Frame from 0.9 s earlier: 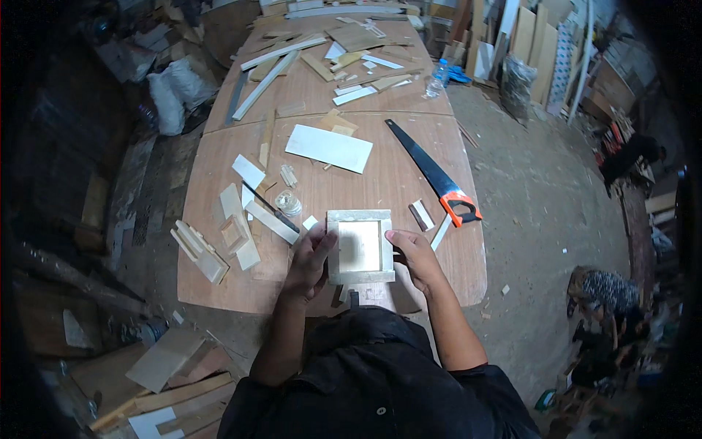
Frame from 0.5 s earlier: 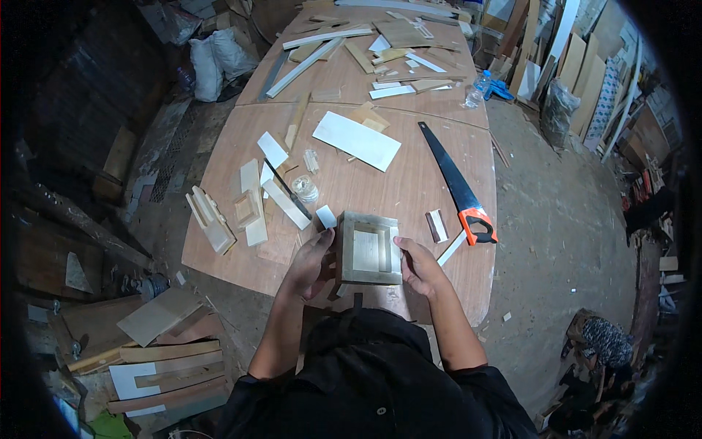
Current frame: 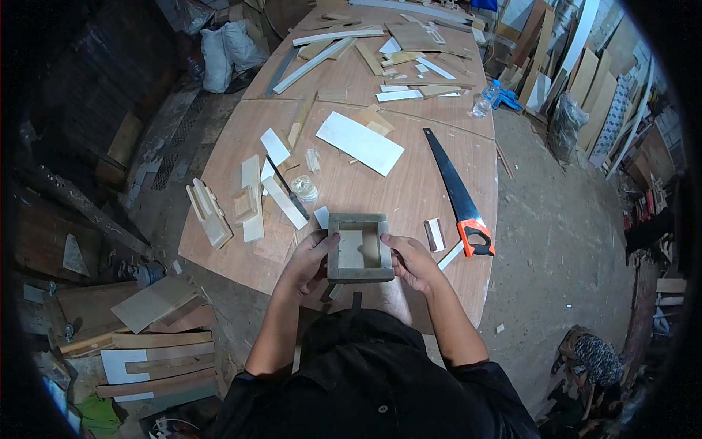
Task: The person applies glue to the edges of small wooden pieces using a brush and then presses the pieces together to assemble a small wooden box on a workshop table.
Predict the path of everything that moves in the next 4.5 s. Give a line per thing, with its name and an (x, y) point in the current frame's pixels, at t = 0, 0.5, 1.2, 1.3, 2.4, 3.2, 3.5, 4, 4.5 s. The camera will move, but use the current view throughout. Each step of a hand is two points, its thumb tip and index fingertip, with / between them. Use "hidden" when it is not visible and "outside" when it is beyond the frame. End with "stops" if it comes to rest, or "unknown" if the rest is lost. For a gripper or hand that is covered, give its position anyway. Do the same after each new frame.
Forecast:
small square wooden box: (359, 248) (366, 240) (278, 241) (273, 248) (237, 275) (232, 266) stops
left hand: (336, 235)/(340, 231) (344, 233)/(351, 234) (269, 250)/(274, 247) (265, 259)/(268, 255) (233, 285)/(238, 280) (218, 278)/(231, 285) (249, 271)/(248, 272) (308, 288)/(307, 290) (322, 287)/(322, 289)
right hand: (385, 234)/(379, 246) (389, 229)/(390, 243) (389, 250)/(383, 256) (390, 254)/(385, 259) (349, 270)/(348, 276) (319, 268)/(320, 271) (315, 281)/(318, 279) (335, 284)/(337, 282) (351, 288)/(352, 286)

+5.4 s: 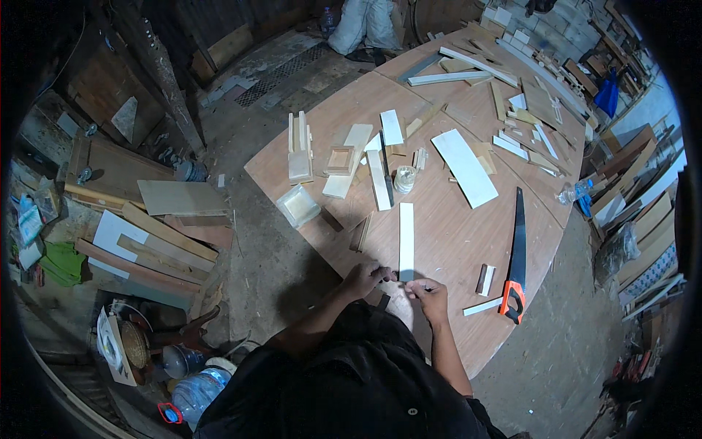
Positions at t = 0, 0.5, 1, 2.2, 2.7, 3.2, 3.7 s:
left hand: (390, 270)/(389, 275) (390, 270)/(390, 274) (395, 252)/(407, 242) (364, 199)/(398, 160) (365, 183)/(402, 154) (416, 226)/(427, 198) (373, 259)/(373, 270)
right hand: (410, 283)/(409, 283) (413, 283)/(414, 283) (397, 283)/(403, 263) (393, 281)/(413, 225) (411, 283)/(408, 234) (422, 256)/(418, 216) (431, 279)/(430, 276)

